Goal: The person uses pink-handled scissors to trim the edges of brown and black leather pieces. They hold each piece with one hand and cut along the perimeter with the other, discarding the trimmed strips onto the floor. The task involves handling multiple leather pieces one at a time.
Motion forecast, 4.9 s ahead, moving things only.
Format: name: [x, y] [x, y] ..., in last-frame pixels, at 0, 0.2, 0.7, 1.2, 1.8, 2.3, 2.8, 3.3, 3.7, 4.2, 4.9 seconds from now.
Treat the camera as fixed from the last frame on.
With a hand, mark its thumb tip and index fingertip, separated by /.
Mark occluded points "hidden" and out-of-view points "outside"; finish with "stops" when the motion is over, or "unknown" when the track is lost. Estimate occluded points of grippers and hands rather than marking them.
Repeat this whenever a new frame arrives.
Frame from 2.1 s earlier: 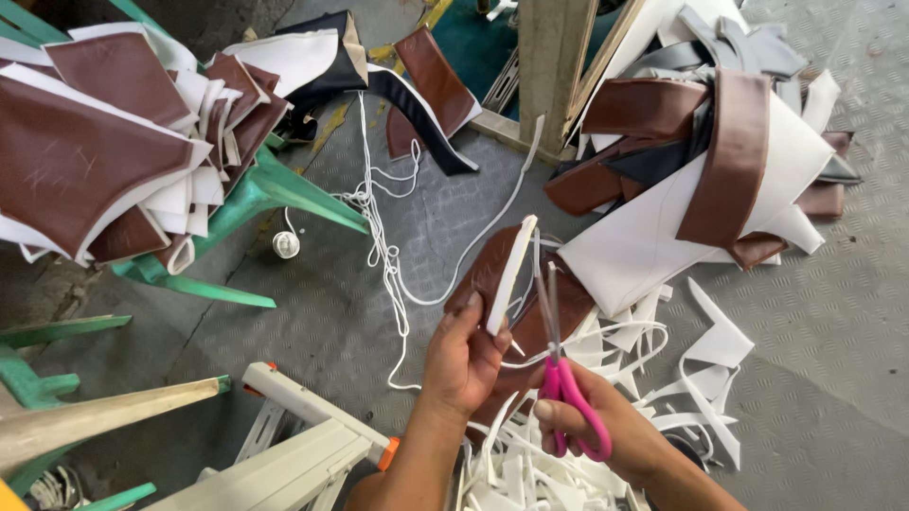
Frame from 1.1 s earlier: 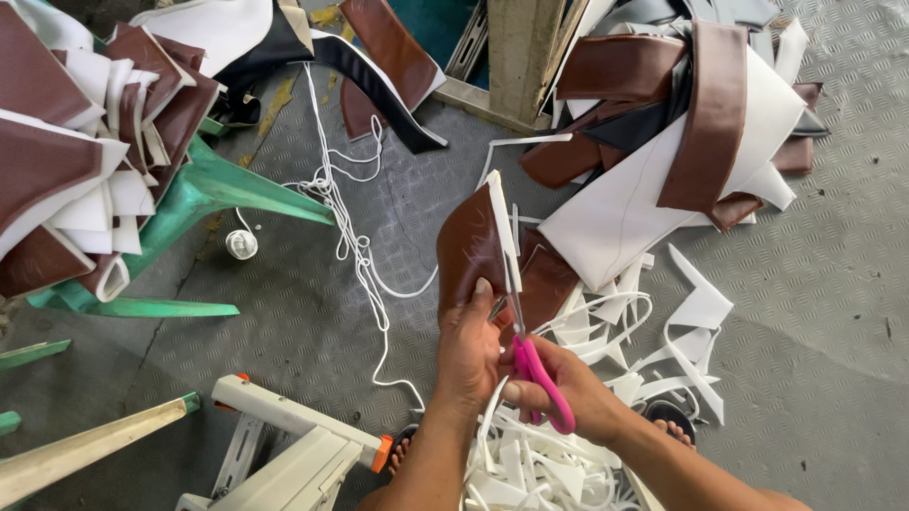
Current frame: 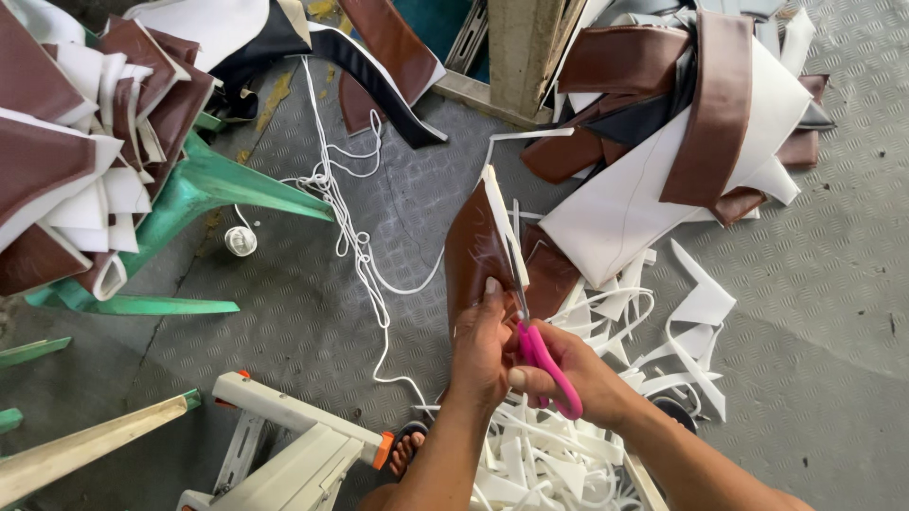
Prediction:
pink-handled scissors: [525, 324] [526, 326] [525, 324] [534, 313] [541, 304] [555, 291] [572, 281] [585, 278] [562, 337] [563, 332] [575, 381]
brown foam-backed leather piece with chalk marking: [477, 244] [481, 246] [476, 246] [460, 242] [485, 249] [497, 255] [509, 262] [515, 270] [450, 256] [458, 282] [454, 275]
left hand: [487, 284]/[527, 288] [488, 280]/[525, 284] [492, 283]/[496, 282] [506, 293]/[490, 288] [519, 301]/[522, 295] [530, 309]/[529, 297] [540, 319]/[539, 303] [544, 331]/[543, 303] [438, 322]/[437, 265] [439, 339]/[446, 296] [373, 277]/[447, 267]
right hand: [510, 377]/[508, 355] [509, 374]/[512, 358] [512, 373]/[513, 362] [523, 366]/[513, 345] [533, 347]/[517, 327] [542, 336]/[535, 321] [556, 323]/[545, 309] [563, 316]/[560, 310] [611, 396]/[549, 374] [600, 384]/[560, 368] [627, 449]/[589, 421]

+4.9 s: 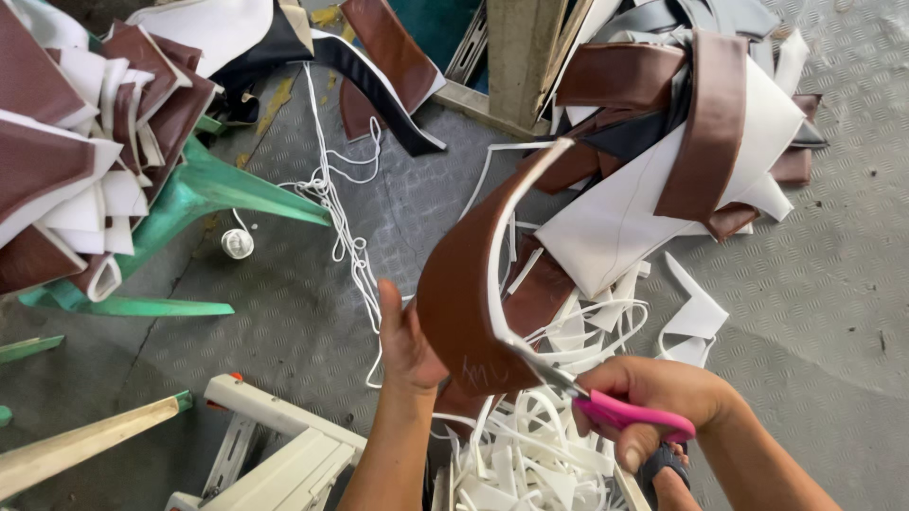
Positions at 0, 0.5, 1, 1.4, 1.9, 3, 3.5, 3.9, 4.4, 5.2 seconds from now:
pink-handled scissors: [579, 395] [574, 363] [568, 363] [573, 357] [570, 350] [564, 345] [566, 347] [563, 343] [564, 337] [567, 329]
brown foam-backed leather piece with chalk marking: [462, 284] [393, 249] [425, 276] [442, 272] [456, 273] [456, 272] [478, 313] [463, 286] [475, 287] [494, 295]
left hand: [382, 283]/[455, 276] [385, 284]/[375, 255] [400, 287]/[392, 263] [425, 287]/[423, 266] [446, 295]/[444, 271] [441, 297]/[444, 274] [409, 285]/[417, 264] [439, 295]/[440, 274] [464, 306]/[466, 285] [487, 318]/[489, 298]
right hand: [631, 466]/[592, 436] [601, 419]/[576, 398] [587, 421]/[571, 397] [575, 417]/[569, 393] [571, 416]/[555, 384] [568, 408]/[544, 367] [566, 414]/[554, 383] [567, 405]/[533, 357] [568, 399]/[534, 358] [563, 387]/[535, 345]

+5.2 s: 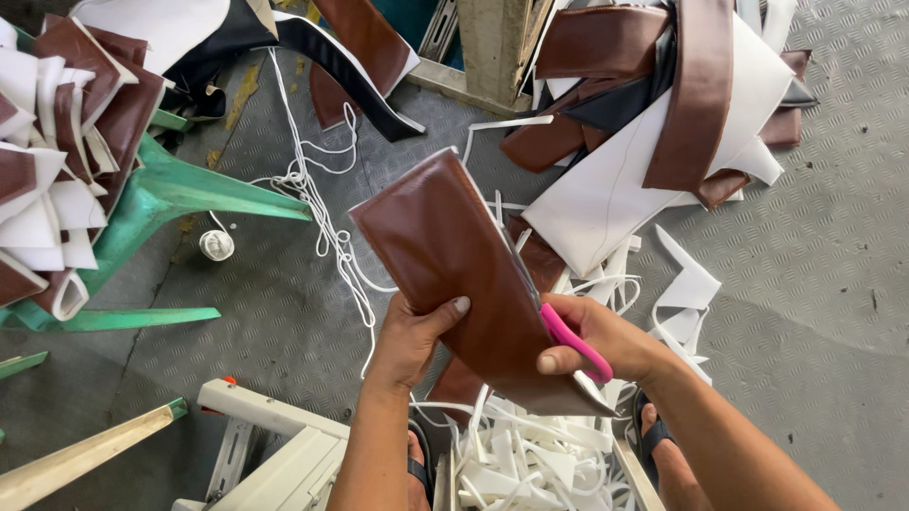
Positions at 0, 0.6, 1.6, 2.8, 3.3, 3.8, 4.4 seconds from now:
pink-handled scissors: [544, 307] [548, 295] [566, 276] [586, 349] [579, 344] [559, 349] [561, 349]
brown foam-backed leather piece with chalk marking: [469, 277] [481, 283] [503, 304] [463, 331] [464, 323] [483, 329] [496, 341]
left hand: [462, 301]/[464, 280] [478, 318]/[483, 291] [497, 343]/[503, 317] [433, 345]/[444, 330] [437, 336]/[444, 317] [464, 321]/[465, 311] [473, 323]/[470, 319]
right hand: [541, 366]/[514, 324] [550, 352]/[519, 305] [547, 320]/[537, 296] [622, 415]/[581, 380] [598, 410]/[592, 378] [584, 414]/[559, 379] [578, 414]/[563, 383]

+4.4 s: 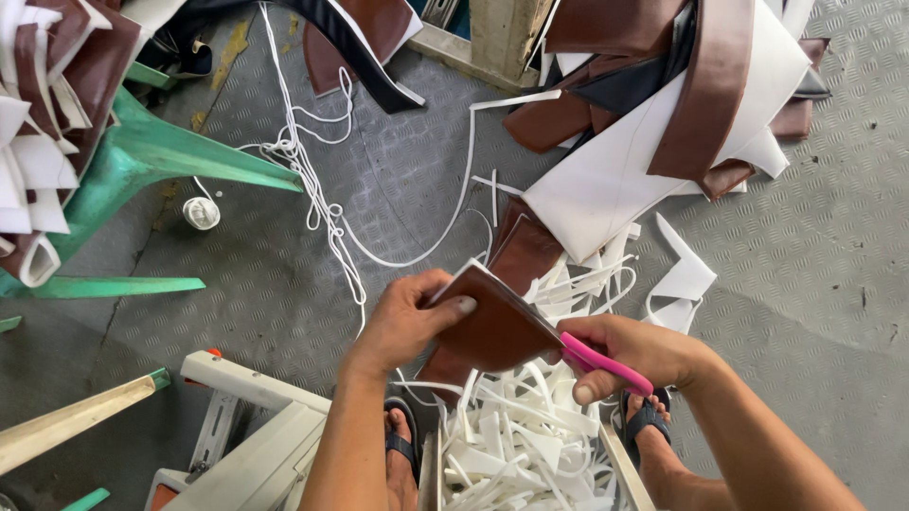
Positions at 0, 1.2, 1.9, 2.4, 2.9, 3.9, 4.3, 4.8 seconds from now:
pink-handled scissors: [561, 335] [550, 329] [551, 294] [594, 268] [517, 341] [523, 319] stops
brown foam-backed leather piece with chalk marking: [494, 324] [506, 342] [532, 353] [521, 273] [345, 205] [386, 230] [394, 233] [405, 233]
left hand: [471, 304]/[468, 299] [496, 322]/[493, 317] [523, 341]/[517, 326] [470, 254]/[525, 250] [342, 244]/[338, 214] [367, 243]/[366, 218] [379, 249]/[378, 220] [397, 258]/[394, 226]
right hand: [576, 403]/[560, 369] [569, 392]/[552, 363] [531, 357]/[523, 325] [538, 309]/[548, 276] [552, 409]/[509, 376] [532, 377]/[521, 355] [548, 376]/[519, 357] [537, 375]/[516, 351]

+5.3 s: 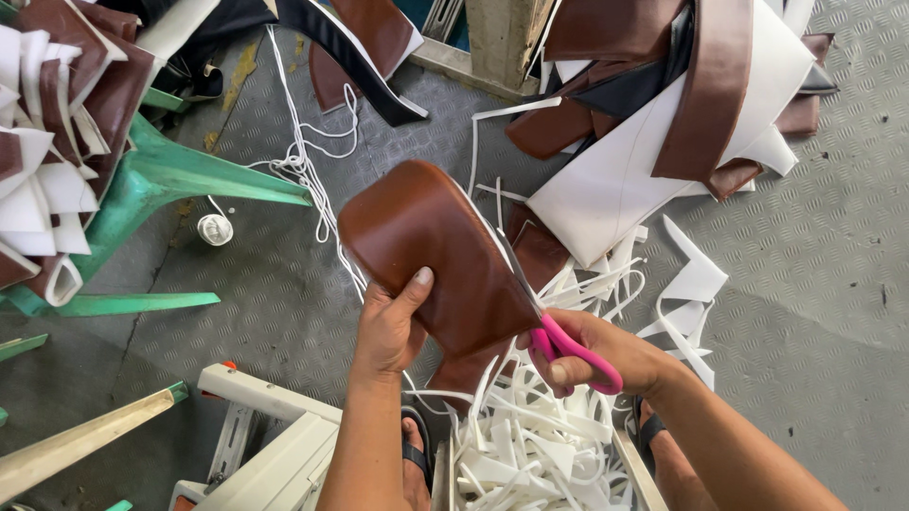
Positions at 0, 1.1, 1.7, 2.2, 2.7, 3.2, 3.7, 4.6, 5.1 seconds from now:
brown foam-backed leather piece with chalk marking: [430, 253] [449, 292] [427, 247] [458, 261] [449, 255] [473, 300] [461, 264] [497, 276] [522, 288]
left hand: [424, 274]/[426, 244] [369, 258]/[425, 244] [425, 276]/[424, 250] [447, 282]/[445, 256] [428, 277]/[430, 253] [395, 270]/[405, 251] [418, 277]/[422, 256] [441, 282]/[448, 264] [468, 299]/[479, 281]
right hand: [559, 375]/[521, 349] [556, 381]/[566, 361] [550, 373]/[526, 352] [543, 364]/[524, 336] [555, 375]/[516, 333] [537, 383]/[533, 361] [537, 374]/[543, 352] [538, 378]/[521, 345] [543, 368]/[522, 334]

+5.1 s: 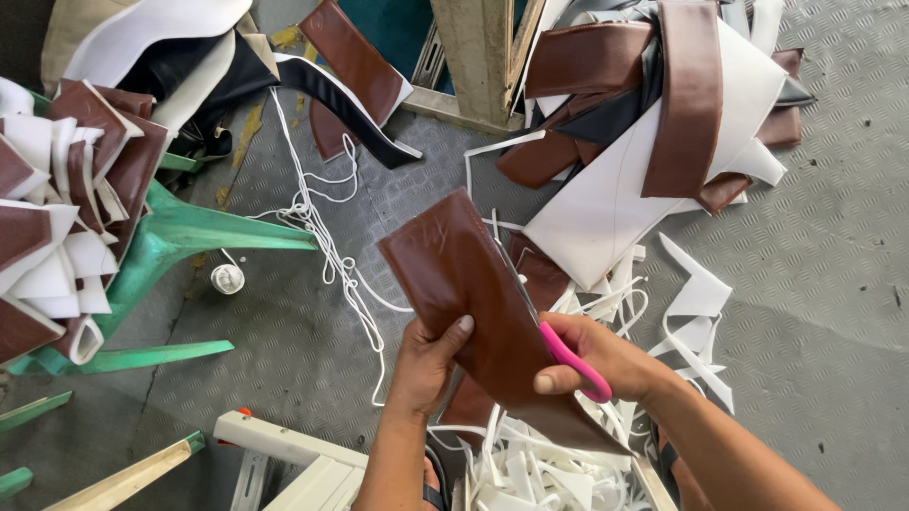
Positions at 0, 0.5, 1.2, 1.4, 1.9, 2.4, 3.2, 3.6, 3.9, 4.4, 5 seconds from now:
pink-handled scissors: [543, 325] [597, 269] [896, 308] [881, 390] [892, 458] [904, 466] [782, 307] [671, 321] [770, 301] [870, 365] outside
brown foam-backed leather piece with chalk marking: [483, 312] [510, 311] [740, 73] hidden hidden hidden [796, 91] stops
brown foam-backed leather strip: [541, 280] [541, 280] [541, 280] [541, 280] [541, 280] [514, 328] [424, 274] [540, 291] [512, 272] [503, 267] [505, 308]
bunch of white foam trimmings: [589, 305] [589, 305] [589, 305] [578, 322] [545, 497] [551, 470] [551, 470] [551, 470] [551, 470] [551, 470] hidden
left hand: [465, 322]/[475, 304] [497, 339]/[500, 320] [600, 165]/[560, 153] [587, 353]/[570, 310] [554, 500]/[553, 487] [517, 340]/[484, 311] [412, 301]/[405, 290] [455, 318]/[452, 283] [481, 343]/[471, 329] [528, 294]/[505, 258] [505, 290]/[499, 271]
right hand: [538, 386]/[519, 353] [569, 301]/[564, 278] [827, 309]/[829, 296] outside/[908, 360] [901, 470]/[897, 448] [895, 461]/[889, 426] [716, 343]/[717, 317] [633, 362]/[640, 336] [699, 336]/[700, 311] [796, 400]/[794, 368] [789, 372]/[797, 349]

